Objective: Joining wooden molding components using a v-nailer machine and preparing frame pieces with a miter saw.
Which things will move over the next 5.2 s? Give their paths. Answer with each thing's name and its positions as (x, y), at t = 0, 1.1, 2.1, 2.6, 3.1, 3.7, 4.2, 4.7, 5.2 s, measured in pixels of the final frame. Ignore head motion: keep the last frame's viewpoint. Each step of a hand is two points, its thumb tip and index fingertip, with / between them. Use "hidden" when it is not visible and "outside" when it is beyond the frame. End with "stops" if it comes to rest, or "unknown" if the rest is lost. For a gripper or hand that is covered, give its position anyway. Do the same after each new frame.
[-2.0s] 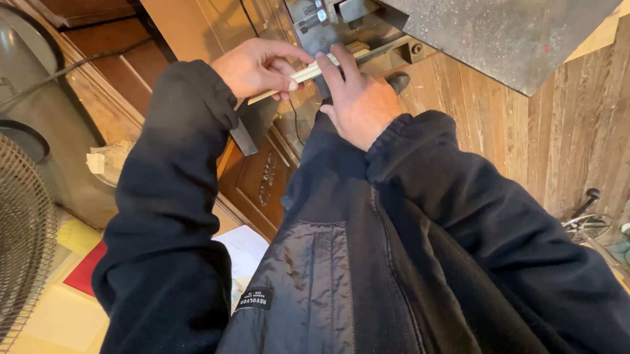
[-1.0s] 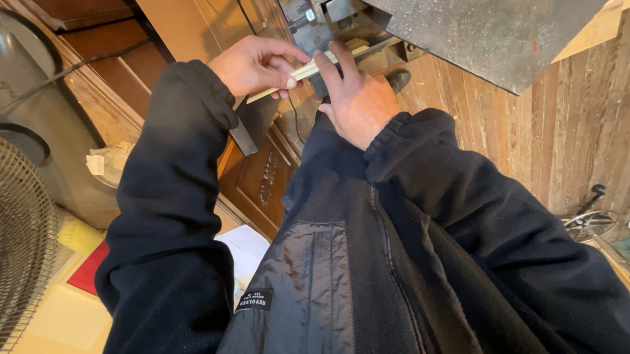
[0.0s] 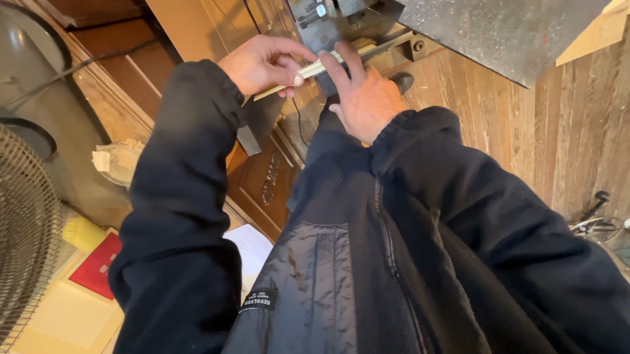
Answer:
pale wooden molding strip: (309, 73) (317, 71) (329, 71) (326, 74) (323, 70) (334, 69) stops
pale wooden molding strip: (317, 65) (295, 103) (327, 67) (327, 67) (324, 64) (336, 64) stops
left hand: (296, 77)/(312, 60) (276, 84)/(272, 81) (288, 88)/(303, 73) (298, 87)/(312, 73) (302, 84)/(312, 68) stops
right hand: (334, 110)/(327, 51) (337, 115)/(331, 67) (336, 107)/(334, 59) (345, 104)/(350, 58) (341, 100)/(346, 53) (346, 100)/(352, 52) stops

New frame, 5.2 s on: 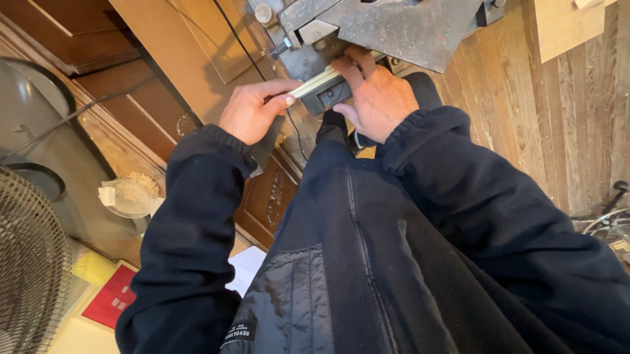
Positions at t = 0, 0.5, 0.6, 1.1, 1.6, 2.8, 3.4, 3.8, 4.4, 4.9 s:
pale wooden molding strip: (323, 81) (323, 80) (322, 79) (280, 117) (324, 188) (399, 137) (413, 138) (415, 143) (414, 153) (469, 194)
pale wooden molding strip: (321, 77) (322, 83) (319, 83) (280, 134) (335, 214) (566, 2) (582, 10) stops
pale wooden molding strip: (619, 3) (619, 3) (619, 3) (619, 3) (619, 3) (619, 3) (619, 3) (622, 7) outside outside
small wooden block: hidden hidden hidden hidden (371, 171) hidden (585, 16) (589, 7) outside (500, 163)
left hand: (289, 99)/(297, 83) (289, 99)/(297, 84) (291, 96)/(299, 81) (238, 141)/(248, 126) (296, 220)/(320, 207) (397, 179)/(403, 169) (407, 177)/(414, 167) (408, 184)/(413, 174) (404, 194)/(412, 182) (429, 202)/(426, 192)
right hand: (336, 111)/(340, 61) (336, 111)/(340, 59) (337, 112)/(339, 61) (333, 105)/(310, 89) (377, 177)/(376, 170) outside (557, 12)/(553, 29) outside/(553, 12) (605, 25)/(607, 28) (478, 187)/(472, 174)

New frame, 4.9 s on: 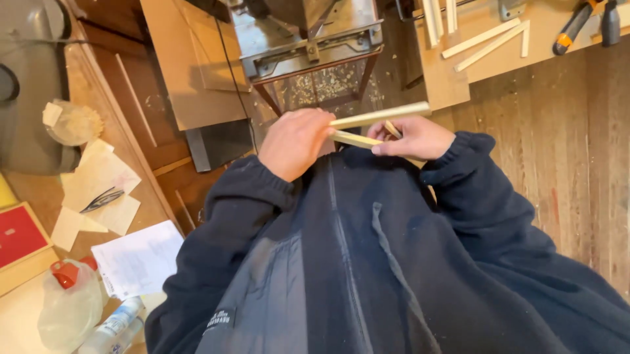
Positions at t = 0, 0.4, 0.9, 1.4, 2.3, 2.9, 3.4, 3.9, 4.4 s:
pale wooden molding strip: (366, 144) (329, 147) (317, 142) (313, 125) (306, 122) (303, 120) (303, 126) (331, 137) (316, 124)
pale wooden molding strip: (376, 116) (310, 136) (300, 133) (284, 120) (275, 120) (268, 120) (264, 122) (320, 114) (328, 97)
small wooden block: (392, 129) (424, 101) (367, 141) (357, 134) (332, 142) (327, 140) (335, 133) (340, 145) (393, 76)
left hand: (330, 130)/(328, 122) (294, 145)/(299, 137) (291, 133)/(288, 122) (290, 101)/(283, 78) (292, 103)/(282, 84) (289, 102)/(280, 87) (286, 109)/(287, 118) (329, 151)/(319, 149) (308, 133)/(302, 125)
right hand: (377, 149)/(373, 141) (392, 138)/(383, 114) (350, 143)/(352, 138) (334, 132)/(339, 126) (314, 154)/(327, 124) (316, 147)/(319, 114) (334, 131)/(319, 98) (340, 126)/(318, 109) (401, 85)/(388, 73)

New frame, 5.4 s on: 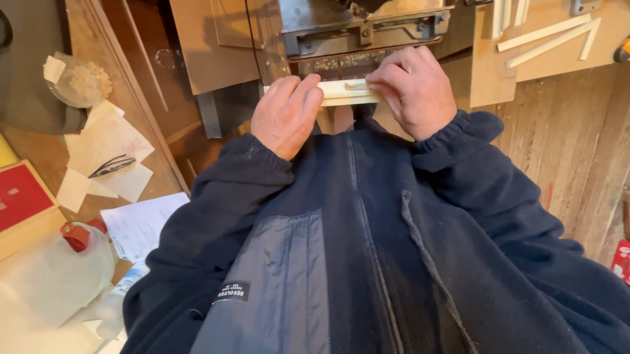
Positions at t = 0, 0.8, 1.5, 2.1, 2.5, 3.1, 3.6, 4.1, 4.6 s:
pale wooden molding strip: (330, 100) (291, 75) (278, 22) (280, 23) (283, 19) stops
pale wooden molding strip: (330, 89) (291, 65) (278, 17) (280, 19) (282, 15) stops
small wooden block: (357, 86) (300, 61) hidden hidden hidden hidden hidden hidden hidden
left hand: (317, 104)/(317, 91) (273, 86)/(263, 64) (256, 38)/(266, 20) (260, 37)/(282, 14) (262, 35)/(284, 12) (264, 32)/(283, 15) (264, 35)/(285, 18) (259, 33)/(278, 19) (245, 29)/(260, 22)
right hand: (374, 86)/(372, 77) (322, 77)/(305, 47) (279, 62)/(290, 2) (278, 66)/outside (280, 64)/outside (281, 64)/outside (281, 62)/outside (287, 66)/outside (286, 61)/outside

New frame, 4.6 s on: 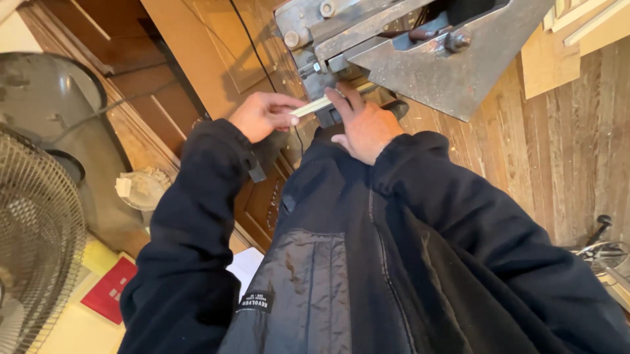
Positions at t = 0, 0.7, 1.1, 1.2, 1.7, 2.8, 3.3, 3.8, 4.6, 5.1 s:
pale wooden molding strip: (325, 103) (318, 103) (335, 93) (330, 82) (342, 50) (329, 91) (325, 90) (330, 92) (332, 88) (334, 86)
pale wooden molding strip: (323, 99) (316, 99) (334, 90) (328, 79) (339, 48) (327, 87) (323, 87) (329, 88) (330, 84) (332, 82)
left hand: (293, 120)/(303, 107) (288, 132)/(288, 111) (312, 164)/(304, 148) (319, 169)/(312, 155) (321, 183)/(315, 173) (304, 102)/(311, 91) (309, 102)/(316, 91) (311, 102)/(319, 92) (299, 103)/(307, 92) (302, 100)/(309, 90)
right hand: (335, 142)/(332, 90) (336, 139)/(334, 90) (345, 134)/(344, 82) (344, 125)/(342, 72) (343, 97)/(334, 41) (331, 126)/(327, 81) (331, 122)/(332, 79) (337, 120)/(335, 79) (341, 117)/(337, 76) (344, 114)/(341, 73)

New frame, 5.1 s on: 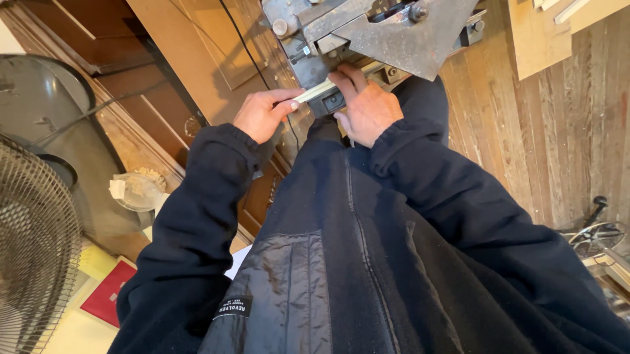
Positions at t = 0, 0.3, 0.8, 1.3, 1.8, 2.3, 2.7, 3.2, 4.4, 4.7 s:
pale wooden molding strip: (328, 88) (326, 87) (327, 91) (326, 87) (221, 134) (269, 174) (367, 196) (436, 165) (396, 170) (425, 175)
pale wooden molding strip: (326, 84) (324, 83) (325, 87) (324, 83) (236, 130) (276, 161) (356, 165) (427, 147) (511, 1) (511, 1)
pale wooden molding strip: (574, 9) (574, 9) (574, 9) (574, 9) (574, 9) (574, 9) (574, 9) (574, 9) (594, 29) (603, 61)
small wooden block: hidden hidden hidden hidden hidden (331, 149) (412, 139) (451, 173) hidden hidden
left hand: (294, 104)/(301, 92) (294, 103)/(302, 91) (296, 104)/(303, 91) (304, 100)/(309, 88) (211, 160)/(230, 153) (279, 208)/(273, 187) (352, 216)/(321, 207) (421, 197)/(420, 185) (399, 198)/(400, 190) (414, 197)/(415, 187)
right hand: (339, 118)/(335, 74) (338, 116)/(335, 73) (339, 117)/(336, 73) (341, 112)/(336, 73) (359, 109)/(344, 88) (341, 150)/(337, 145) (409, 152)/(405, 143) (437, 176)/(430, 169) (570, 33)/(566, 47) (571, 79)/(564, 77)

